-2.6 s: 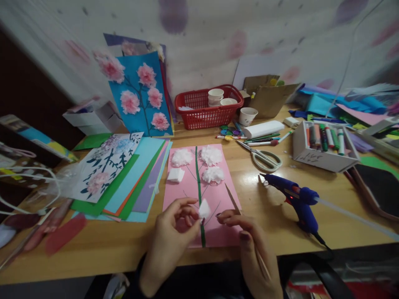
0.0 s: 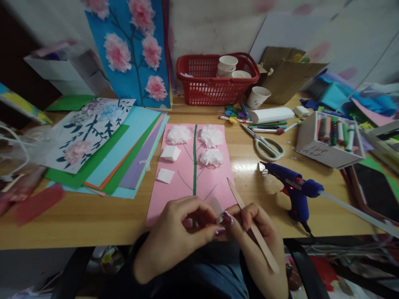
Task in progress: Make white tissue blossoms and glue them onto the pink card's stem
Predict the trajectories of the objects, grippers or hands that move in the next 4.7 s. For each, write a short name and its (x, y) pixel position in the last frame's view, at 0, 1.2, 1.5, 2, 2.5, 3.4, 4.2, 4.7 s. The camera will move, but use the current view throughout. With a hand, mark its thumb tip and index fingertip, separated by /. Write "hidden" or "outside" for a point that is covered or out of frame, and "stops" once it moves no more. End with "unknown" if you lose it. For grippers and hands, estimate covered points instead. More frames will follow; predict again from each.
wooden craft stick: (252, 226) (255, 220) (247, 215) (250, 237) (242, 234) (225, 179) (227, 165) (270, 208)
white tissue square: (216, 208) (221, 205) (212, 203) stops
white tissue square: hidden (207, 204) (191, 191) (205, 197) (208, 188) (207, 160) (208, 160) hidden
left hand: (215, 224)/(216, 223) (197, 206)/(202, 207) (184, 194)/(188, 195) (195, 201)/(198, 205) (200, 208)/(202, 173) (199, 197)/(202, 175) (200, 197)/(203, 181) (202, 192)/(205, 182)
right hand: (227, 216)/(243, 230) (232, 207)/(247, 221) (233, 208)/(234, 209) (268, 233)/(241, 243) (247, 229)/(228, 232) (225, 171)/(219, 180) (221, 152)/(217, 168) (286, 186)/(257, 202)

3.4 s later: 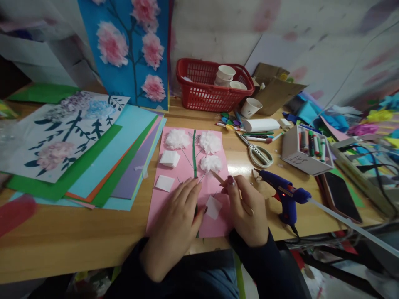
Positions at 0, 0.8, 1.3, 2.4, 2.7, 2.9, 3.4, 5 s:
wooden craft stick: (229, 189) (232, 175) (274, 218) (265, 231) (265, 231) (264, 231) (256, 233) (278, 253)
white tissue square: (213, 208) (213, 208) (213, 208) (218, 210) (217, 217) (216, 218) (214, 217) (204, 209)
left hand: (201, 205)/(204, 183) (202, 205)/(204, 189) (203, 200)/(206, 190) (215, 202)/(219, 201) (215, 204)/(217, 208) (209, 204)/(213, 211) (208, 209)/(213, 217) (219, 204)/(214, 198)
right hand: (230, 181)/(222, 189) (226, 162)/(221, 177) (288, 198)/(262, 212) (273, 211)/(253, 231) (272, 212)/(252, 232) (272, 213)/(252, 232) (258, 212)/(244, 234) (289, 234)/(266, 256)

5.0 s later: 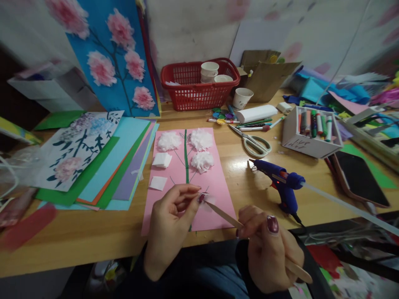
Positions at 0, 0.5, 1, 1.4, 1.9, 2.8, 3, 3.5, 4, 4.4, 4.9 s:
wooden craft stick: (254, 238) (248, 228) (244, 220) (233, 183) (224, 177) (249, 180) (256, 204) (241, 216) (253, 235) (258, 238) (265, 247)
white tissue square: (209, 202) (209, 202) (209, 202) (209, 202) (209, 202) (209, 202) (209, 202) (193, 199) (197, 198) (202, 206) (205, 212)
white tissue square: (203, 198) (211, 191) (209, 183) (204, 167) (198, 164) hidden hidden hidden hidden hidden hidden
left hand: (201, 196)/(198, 192) (204, 197)/(201, 181) (197, 197)/(201, 183) (188, 210)/(200, 199) (187, 209)/(201, 199) (186, 205)/(194, 190) (178, 194)/(180, 188) (186, 194)/(188, 192) (198, 196)/(184, 182) (203, 205)/(195, 189) (208, 209)/(195, 217)

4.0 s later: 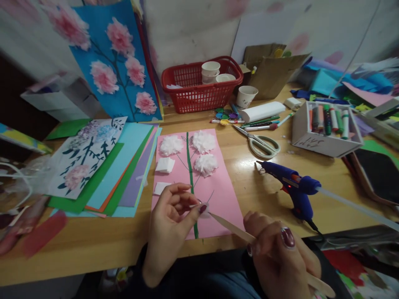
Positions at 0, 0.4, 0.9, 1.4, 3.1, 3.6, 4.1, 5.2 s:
wooden craft stick: (265, 250) (270, 255) (279, 265) (280, 271) (274, 262) (254, 245) hidden (243, 235)
white tissue square: (202, 208) (207, 217) (211, 224) (213, 228) (204, 207) (207, 206) (202, 203) (178, 189)
left hand: (203, 204)/(188, 189) (209, 213)/(200, 196) (214, 218)/(201, 226) (216, 222)/(205, 234) (194, 205)/(187, 193) (197, 206)/(189, 193) (194, 202)/(190, 189) (177, 191)/(167, 180)
right hand: (284, 229)/(261, 258) (299, 241)/(268, 263) (323, 257)/(282, 285) (313, 255)/(282, 290) (290, 236)/(263, 261) (265, 223)/(241, 246) unknown

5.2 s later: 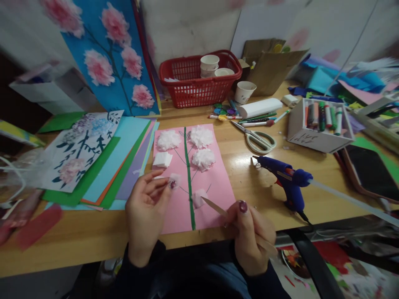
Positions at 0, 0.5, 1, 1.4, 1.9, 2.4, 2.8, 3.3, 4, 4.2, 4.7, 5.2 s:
wooden craft stick: (238, 224) (250, 228) (241, 193) (236, 179) (229, 170) (251, 182) (245, 218) (244, 212) (228, 181) (226, 181) (234, 174) (246, 201)
white tissue square: (175, 180) (184, 185) (187, 192) (188, 193) (190, 194) (189, 194) (201, 195) (202, 190) (204, 163) (204, 163) hidden hidden
white tissue square: (199, 198) (207, 198) (213, 167) (207, 163) (204, 161) hidden hidden hidden hidden hidden hidden hidden
left hand: (175, 184)/(164, 174) (181, 187)/(172, 176) (185, 194)/(185, 188) (185, 195)/(188, 191) (183, 195)/(187, 192) (184, 194)/(186, 188) (196, 196)/(193, 186) (200, 198)/(195, 172) (202, 201)/(203, 181) (201, 202)/(203, 181) (201, 202)/(206, 188) (172, 191)/(178, 186)
right hand: (238, 204)/(226, 227) (255, 205)/(238, 229) (239, 183)/(232, 194) (233, 166)/(228, 181) (227, 159)/(225, 174) (258, 165)/(246, 188) (248, 199)/(235, 224) (242, 197)/(233, 213) (226, 171)/(222, 184) (223, 170)/(220, 182) (234, 158)/(229, 178) (251, 184)/(237, 204)

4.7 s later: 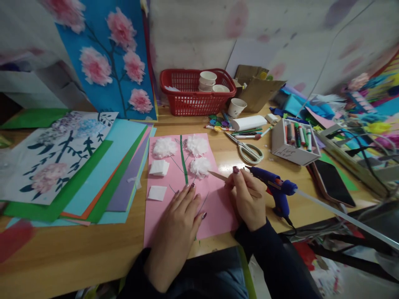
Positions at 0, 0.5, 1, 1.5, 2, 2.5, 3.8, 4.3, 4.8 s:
wooden craft stick: (234, 184) (247, 209) (243, 209) (224, 225) (229, 231) (231, 232) (228, 232) (228, 233) (226, 228)
white tissue square: (157, 194) (157, 194) (162, 203) (195, 208) (212, 221) (216, 217) (211, 217) (204, 223) (170, 207)
left hand: (201, 211)/(205, 196) (173, 201)/(180, 195) (161, 205)/(166, 191) (190, 214)/(182, 193) (203, 231)/(198, 199) (204, 231)/(197, 201) (201, 230)/(174, 191) (188, 219)/(164, 188) (163, 200)/(146, 184)
right hand: (235, 169)/(229, 187) (251, 193)/(238, 212) (247, 191)/(237, 211) (218, 223)/(209, 230) (218, 227)/(210, 229) (221, 228)/(211, 226) (219, 229)/(206, 221) (218, 230)/(208, 226) (216, 226)/(206, 222)

